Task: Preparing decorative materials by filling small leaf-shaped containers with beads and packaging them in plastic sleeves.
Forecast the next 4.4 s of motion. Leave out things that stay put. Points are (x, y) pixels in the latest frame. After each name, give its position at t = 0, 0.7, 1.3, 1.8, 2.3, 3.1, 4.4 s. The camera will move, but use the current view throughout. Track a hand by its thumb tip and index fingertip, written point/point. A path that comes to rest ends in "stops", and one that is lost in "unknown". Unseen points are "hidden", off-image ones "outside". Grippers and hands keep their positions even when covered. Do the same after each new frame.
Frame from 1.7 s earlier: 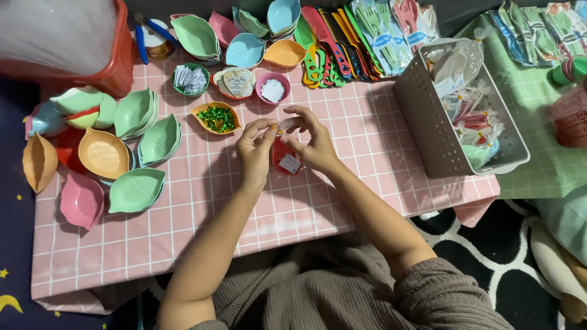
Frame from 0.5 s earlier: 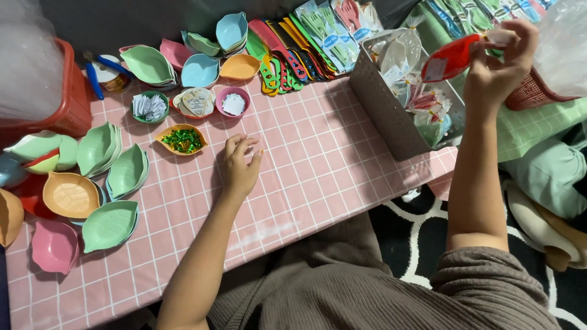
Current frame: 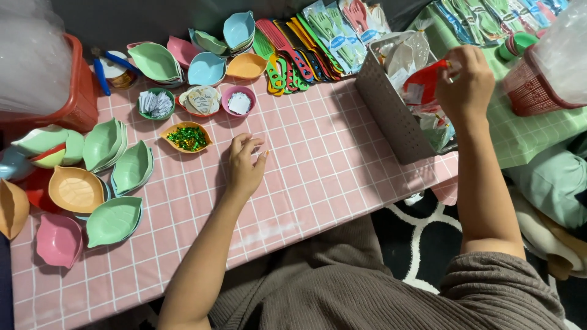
red leaf dish in clear wrapper: (425, 83) (408, 83) stops
clear plastic sleeve: hidden hidden hidden hidden hidden outside (266, 177)
left hand: (264, 153)/(263, 143) (266, 155)/(263, 147) (257, 161)/(248, 140) (210, 134)/(213, 126) outside outside (234, 158)/(235, 152)
right hand: (447, 64)/(448, 58) (417, 72)/(420, 66) (290, 139)/(286, 107) (263, 147)/(259, 125) stops

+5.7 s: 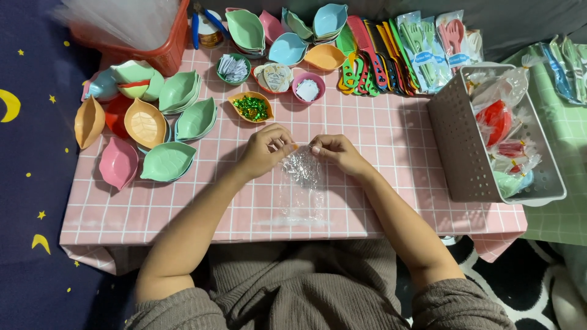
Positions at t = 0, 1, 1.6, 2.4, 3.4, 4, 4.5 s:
green leaf-shaped dish: (195, 119) (207, 116) (251, 110) (290, 140) (300, 136) (289, 136) (287, 139)
left hand: (296, 143)/(290, 147) (211, 99)/(207, 115) (242, 111)/(235, 96) (282, 138)/(270, 114) (284, 135)/(291, 123) (271, 128)/(281, 116) (274, 128)/(284, 118)
right hand: (311, 150)/(317, 160) (310, 149)/(316, 159) (310, 151)/(317, 161) (302, 176)/(306, 182) (314, 140)/(314, 145) (307, 151)/(306, 155) (308, 155)/(310, 150)

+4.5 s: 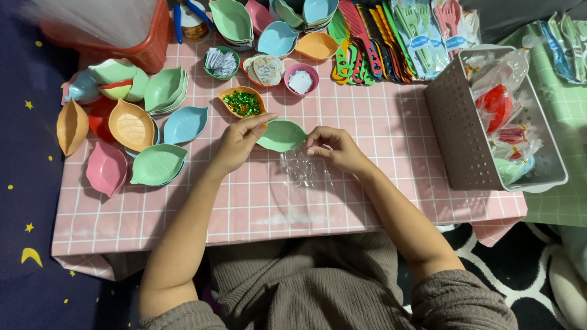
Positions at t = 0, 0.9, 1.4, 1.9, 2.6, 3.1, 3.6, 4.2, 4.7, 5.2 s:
clear plastic sleeve: (305, 171) (316, 188) (308, 178) (292, 172) (287, 174) (289, 176) (287, 171) (287, 169) stops
green leaf-shaped dish: (281, 136) (289, 154) (293, 145) (302, 122) (300, 131) (297, 135) (293, 129) stops
small white paper label: hidden hidden hidden hidden hidden hidden hidden hidden (321, 89) (329, 102)
left hand: (267, 124)/(276, 113) (286, 133)/(296, 132) (274, 126)/(273, 115) (295, 140)/(297, 137) (292, 139)/(296, 133) (290, 139)/(292, 125) (286, 135)/(286, 121) (285, 134)/(280, 120) (283, 132)/(276, 120) (284, 134)/(280, 116)
right hand: (303, 150)/(305, 145) (302, 150)/(297, 130) (309, 146)/(307, 118) (313, 135)/(317, 102) (314, 132)/(315, 112) (307, 139)/(310, 114) (317, 90)/(317, 86) (307, 81)/(304, 76) (321, 92)/(312, 86) (326, 106)/(322, 89)

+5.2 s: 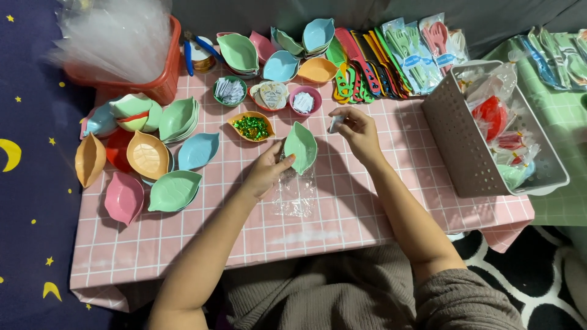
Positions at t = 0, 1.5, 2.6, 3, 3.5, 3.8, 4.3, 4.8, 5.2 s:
clear plastic sleeve: (295, 187) (298, 185) (302, 185) (303, 183) (301, 180) (299, 181) (299, 177) (302, 176) (299, 168)
green leaf-shaped dish: (300, 148) (302, 146) (303, 178) (305, 176) (302, 180) (299, 186) (298, 182) (299, 186) (299, 171)
small white paper label: (336, 123) (300, 147) (302, 179) (303, 177) (300, 180) (297, 186) (296, 182) (298, 186) (297, 171)
left hand: (295, 155)/(289, 138) (307, 154)/(286, 136) (298, 155)/(297, 144) (295, 153)/(290, 145) (295, 154)/(290, 147) (292, 155)/(288, 146) (291, 146)/(289, 133) (305, 158)/(304, 144) (301, 147)/(299, 132)
right hand: (333, 126)/(329, 111) (307, 146)/(304, 119) (307, 149)/(306, 151) (307, 142)/(307, 145) (304, 147)/(307, 146) (303, 148)/(305, 148) (306, 144)/(309, 145) (316, 136)/(323, 123) (311, 135)/(300, 136)

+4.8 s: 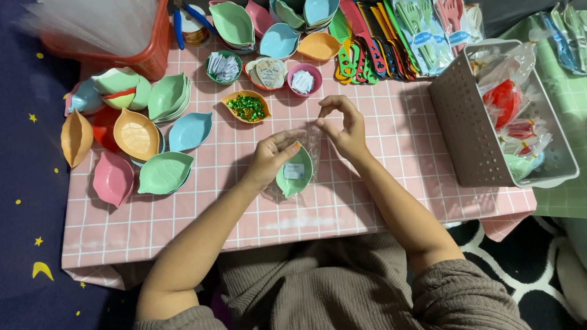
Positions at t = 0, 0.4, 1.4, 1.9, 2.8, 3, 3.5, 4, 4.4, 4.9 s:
clear plastic sleeve: (298, 160) (296, 152) (327, 143) (323, 145) (320, 147) (321, 142) (327, 149) stops
green leaf-shaped dish: (294, 171) (296, 155) (327, 147) (323, 149) (320, 152) (321, 146) (329, 152) (327, 151) stops
small white paper label: (293, 171) (294, 156) (326, 150) (322, 151) (318, 154) (320, 146) (327, 154) (324, 152) stops
left hand: (302, 141)/(301, 126) (298, 129)/(296, 114) (331, 114)/(328, 111) (324, 114)/(325, 112) (312, 108)/(314, 95) (323, 113)/(315, 105) (322, 116)/(323, 113) (320, 112)/(320, 103) (322, 116)/(321, 112) (318, 116)/(322, 110)
right hand: (314, 119)/(322, 104) (309, 117)/(297, 118) (333, 109)/(324, 116) (326, 116)/(319, 118) (328, 118)/(318, 127) (335, 112)/(325, 120) (331, 117)/(325, 130) (332, 114)/(325, 125) (327, 116)/(324, 129) (320, 121)/(314, 127)

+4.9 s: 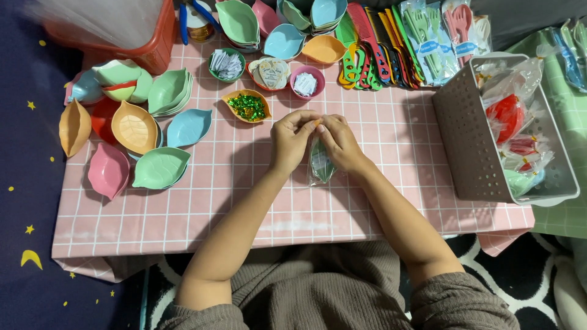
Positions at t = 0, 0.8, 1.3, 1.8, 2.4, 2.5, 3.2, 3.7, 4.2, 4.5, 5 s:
clear plastic sleeve: (321, 156) (323, 142) (325, 142) (322, 138) (324, 138) (324, 140) (323, 140) (322, 139) (321, 144) stops
green leaf-shaped dish: (321, 159) (323, 147) (325, 145) (319, 144) (322, 143) (323, 144) (322, 145) (321, 141) (321, 148) stops
small white paper label: (318, 161) (322, 148) (319, 149) (317, 151) (318, 147) (319, 147) (318, 148) (318, 150) (317, 152) (315, 148) (320, 151)
right hand: (318, 126)/(313, 132) (338, 112)/(320, 105) (330, 118)/(316, 99) (343, 113)/(333, 91) (327, 116)/(335, 113) (327, 115)/(334, 113) (325, 118)/(328, 115) (323, 117)/(326, 113) (327, 116)/(322, 118) (323, 120)/(325, 119) (325, 120)/(327, 122)

